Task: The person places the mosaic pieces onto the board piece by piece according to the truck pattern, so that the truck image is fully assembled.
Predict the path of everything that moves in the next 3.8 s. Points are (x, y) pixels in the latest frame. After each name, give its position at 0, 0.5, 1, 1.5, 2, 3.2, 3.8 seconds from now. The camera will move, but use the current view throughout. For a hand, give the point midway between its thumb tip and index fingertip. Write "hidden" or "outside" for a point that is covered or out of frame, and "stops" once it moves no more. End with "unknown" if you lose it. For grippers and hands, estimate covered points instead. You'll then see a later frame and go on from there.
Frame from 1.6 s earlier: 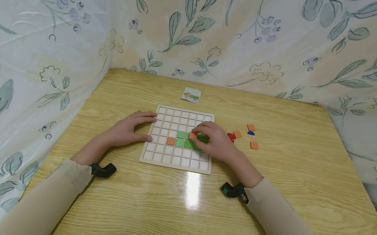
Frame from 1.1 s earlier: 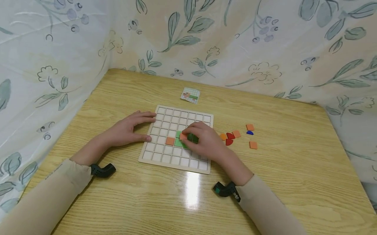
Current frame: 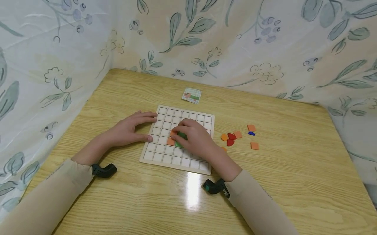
right hand: (173, 135) (173, 135) (176, 135) (188, 133) (201, 127) (240, 136) (239, 137)

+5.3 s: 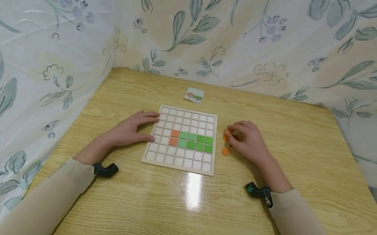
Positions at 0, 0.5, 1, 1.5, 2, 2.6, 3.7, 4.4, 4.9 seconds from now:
orange square tile: (227, 132) (219, 132) (207, 133) (196, 133) (190, 131) (183, 129) (177, 126) stops
right hand: (229, 133) (220, 133) (208, 134) (196, 134) (190, 132) (183, 130) (177, 125) stops

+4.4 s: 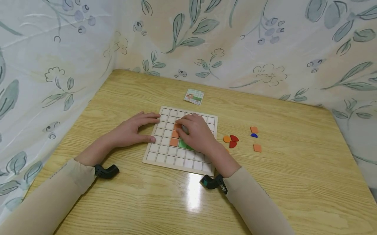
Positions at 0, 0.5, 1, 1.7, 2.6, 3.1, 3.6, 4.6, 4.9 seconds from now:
right hand: (177, 127) (178, 127) (184, 127) (196, 127) (218, 128) (237, 137) stops

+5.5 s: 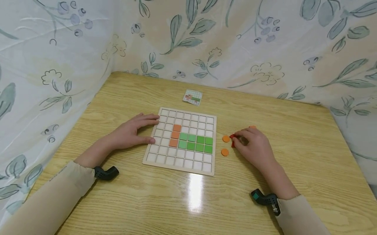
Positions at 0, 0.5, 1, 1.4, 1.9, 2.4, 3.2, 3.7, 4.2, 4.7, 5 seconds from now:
red quarter-circle tile: (233, 136) (232, 137) (233, 136) (230, 132) (209, 131) (192, 131) (171, 129) stops
right hand: (237, 138) (235, 139) (235, 138) (233, 134) (210, 132) (192, 133) (170, 130) (167, 127) (169, 128) (170, 127) (173, 128)

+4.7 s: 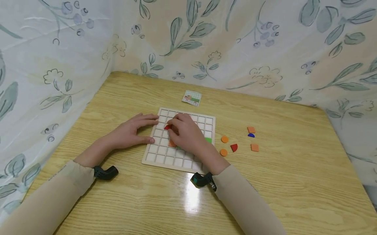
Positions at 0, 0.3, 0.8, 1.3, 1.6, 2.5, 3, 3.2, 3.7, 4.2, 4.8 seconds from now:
red quarter-circle tile: (234, 148) (234, 148) (234, 148) (234, 148) hidden hidden (231, 143) (231, 144) (230, 143) (218, 140) (191, 134)
right hand: (169, 129) (173, 129) (183, 129) (197, 134) (211, 139) (233, 147) (233, 145) (232, 146) (232, 144) (220, 141) (193, 136)

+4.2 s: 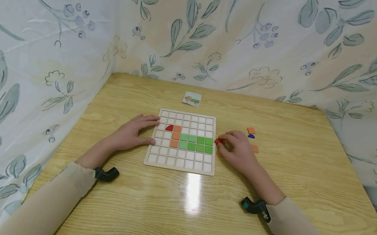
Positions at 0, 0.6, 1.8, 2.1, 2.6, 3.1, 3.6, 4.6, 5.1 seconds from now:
red quarter-circle tile: (218, 141) (191, 135) (160, 134) stops
right hand: (220, 142) (193, 136) (160, 135) (160, 135) (160, 135) (160, 136) (165, 136) (202, 130) (224, 132)

